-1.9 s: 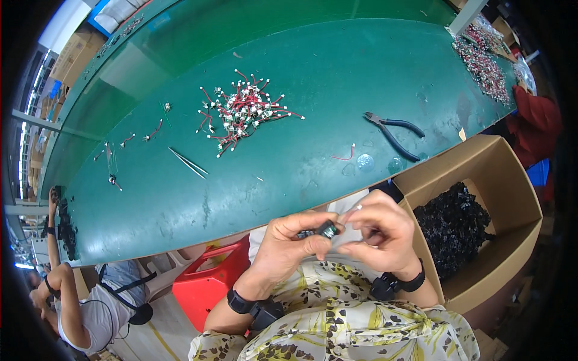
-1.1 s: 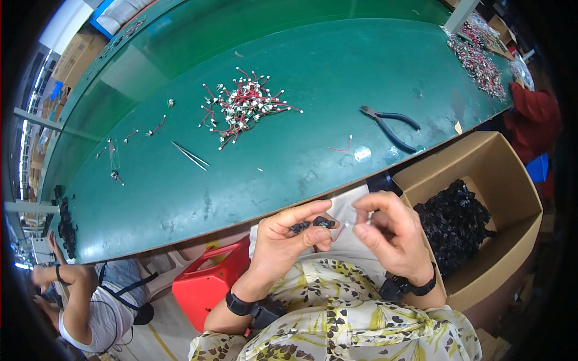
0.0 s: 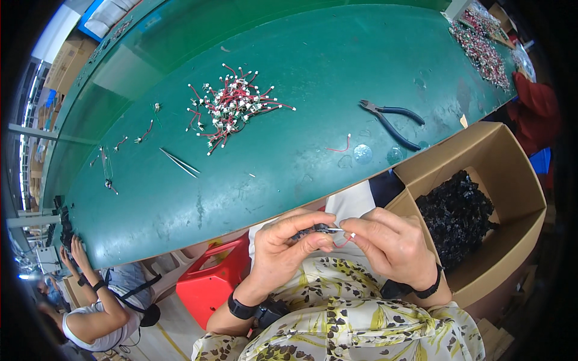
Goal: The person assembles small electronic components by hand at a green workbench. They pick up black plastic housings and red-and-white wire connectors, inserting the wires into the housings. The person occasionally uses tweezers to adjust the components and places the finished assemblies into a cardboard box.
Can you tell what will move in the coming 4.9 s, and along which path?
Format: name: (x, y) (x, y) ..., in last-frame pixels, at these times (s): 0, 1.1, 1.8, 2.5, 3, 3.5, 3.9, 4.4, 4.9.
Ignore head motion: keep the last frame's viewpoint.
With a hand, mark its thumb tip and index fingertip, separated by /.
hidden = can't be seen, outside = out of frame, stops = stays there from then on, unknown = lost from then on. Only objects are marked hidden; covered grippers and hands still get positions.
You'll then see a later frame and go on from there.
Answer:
small black plastic housing: (322, 228) (272, 206) (290, 224) (292, 219) (107, 177) (89, 174) stops
small black plastic housing: (299, 235) (243, 222) (240, 253) (231, 258) (253, 238) (276, 216) (292, 217) (300, 227) (271, 186)
red-and-white wire connector: (343, 241) (290, 201) (290, 228) (290, 228) (103, 188) (91, 164) stops
metal tweezers: (337, 229) (346, 209) (285, 221) (281, 213) (288, 206) (317, 212) (328, 221) (319, 242) (289, 100)
left hand: (325, 240)/(332, 216) (263, 211)/(266, 200) (281, 250)/(261, 223) (270, 244)/(248, 227) (129, 212)/(129, 193) (228, 193)/(272, 166) (251, 197)/(289, 173) (294, 238)/(304, 216) (260, 189)/(277, 168)
right hand: (354, 237)/(350, 225) (354, 217)/(353, 207) (282, 242)/(275, 225) (280, 226)/(273, 223) (275, 225)/(272, 213) (296, 225)/(297, 195) (304, 231)/(299, 205) (319, 233)/(301, 233) (278, 109)/(282, 99)

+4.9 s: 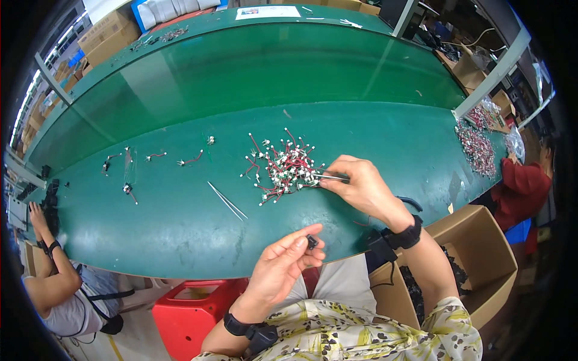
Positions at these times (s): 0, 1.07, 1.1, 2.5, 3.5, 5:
small black plastic housing: (311, 242) (331, 259) (333, 260) (338, 280) (333, 282) (344, 277)
red-and-white wire connector: (316, 179) (353, 275) (352, 275) (343, 280) (337, 284) (348, 283)
metal tweezers: (334, 178) (375, 282) (376, 282) (363, 284) (347, 292) (356, 283)
left hand: (303, 243)/(316, 229) (334, 266)/(339, 249) (333, 265)/(339, 249) (333, 288)/(338, 267) (331, 292)/(336, 270) (342, 285)/(347, 268)
right hand: (325, 183)/(328, 175) (355, 282)/(359, 271) (354, 282)/(359, 272) (351, 286)/(351, 277) (348, 290)/(346, 285) (363, 289)/(364, 282)

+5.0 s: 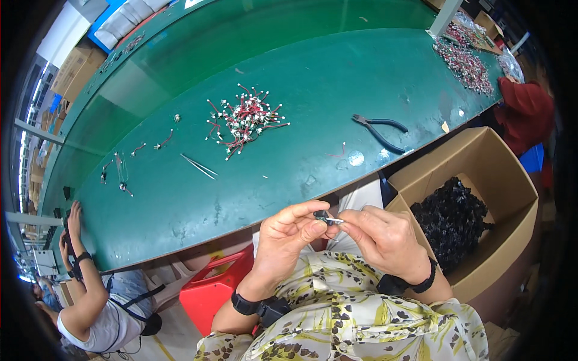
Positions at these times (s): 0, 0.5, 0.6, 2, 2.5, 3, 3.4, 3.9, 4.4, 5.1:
small black plastic housing: (322, 216) (319, 211) (316, 207) (260, 202) hidden hidden hidden hidden hidden hidden
metal tweezers: (335, 220) (334, 215) (331, 212) (313, 210) (321, 207) (345, 175) (287, 143) (282, 142) hidden hidden
left hand: (320, 225)/(324, 205) (320, 220)/(322, 200) (318, 217)/(320, 197) (263, 209)/(252, 194) (212, 207)/(207, 195) (347, 222)/(328, 166) (303, 148)/(305, 136) (294, 147)/(290, 141) (291, 146)/(279, 148) (291, 147)/(283, 148)
right hand: (346, 226)/(345, 218) (341, 222)/(339, 212) (337, 221)/(334, 211) (313, 218)/(308, 204) (313, 216)/(307, 204) (342, 186)/(337, 170) (434, 145)/(432, 136) (424, 210)/(437, 208) (417, 242)/(427, 235) (419, 245)/(429, 237)

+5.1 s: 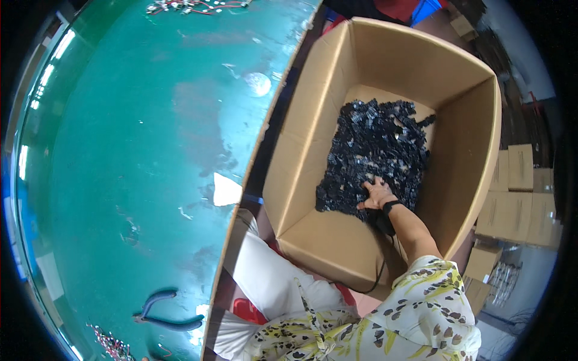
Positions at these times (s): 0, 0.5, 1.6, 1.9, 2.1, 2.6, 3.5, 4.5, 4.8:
metal tweezers: hidden outside (159, 358) (162, 357) outside outside hidden outside outside
handful of black plastic housings: hidden (361, 189) (311, 188) (102, 222) (88, 245) stops
handful of black plastic housings: hidden hidden hidden hidden hidden hidden (337, 190) (333, 196) (356, 148)
left hand: outside/(149, 360) outside/(149, 358) (162, 353)/(157, 346) (165, 353)/(160, 347) (165, 355)/(159, 348) (159, 358)/(157, 353) outside/(155, 358) (162, 354)/(157, 347) (169, 353)/(164, 347)
right hand: (360, 209)/(365, 185) (351, 215)/(353, 190) (288, 209)/(260, 158) (92, 261)/(70, 187) (82, 251)/(72, 166) (359, 197)/(372, 172) (331, 198)/(344, 179) (335, 181)/(335, 179) (364, 134)/(353, 128)

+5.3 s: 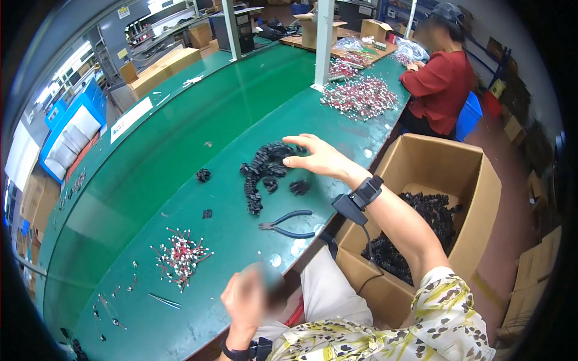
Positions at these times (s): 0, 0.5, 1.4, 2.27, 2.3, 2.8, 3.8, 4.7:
metal tweezers: (298, 255) (341, 233) (390, 241) (371, 225) (370, 226) (374, 223) (397, 247) (402, 245)
open cardboard box: (423, 221) (420, 226) (429, 227) (407, 228) (406, 229) (405, 228) (423, 232) (421, 236)
left hand: (259, 275)/(257, 269) (350, 239)/(337, 224) (382, 242)/(378, 242) (370, 230)/(361, 229) (371, 230)/(361, 229) (372, 227)/(361, 230) (388, 246)/(381, 250) (392, 243)/(388, 238)
right hand: (288, 163)/(288, 140) (462, 205)/(479, 172) (482, 240)/(489, 214) (467, 236)/(475, 210) (466, 238)/(476, 212) (465, 240)/(468, 216) (471, 259)/(479, 233) (474, 256)/(481, 227)

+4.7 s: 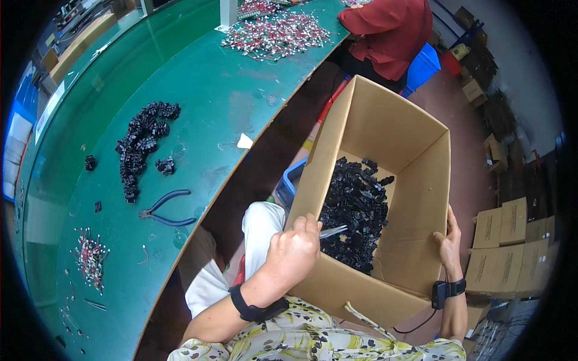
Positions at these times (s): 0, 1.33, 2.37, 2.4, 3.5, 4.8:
metal tweezers: (331, 232) (281, 247) hidden hidden (241, 317) (101, 288)
handful of black plastic housings: hidden hidden hidden hidden (386, 158) (147, 148)
open cardboard box: (370, 203) (353, 181) (347, 188) stops
left hand: (317, 229)/(311, 222) (302, 266)/(336, 253) (308, 276)/(337, 268) (310, 275)/(338, 268) (228, 309)/(244, 298) (104, 300)/(94, 271)
right hand: (437, 237)/(445, 203) (360, 189)/(354, 175) (310, 241)/(307, 226) (311, 241)/(307, 226) (397, 129)/(370, 140) (95, 289)/(99, 280)

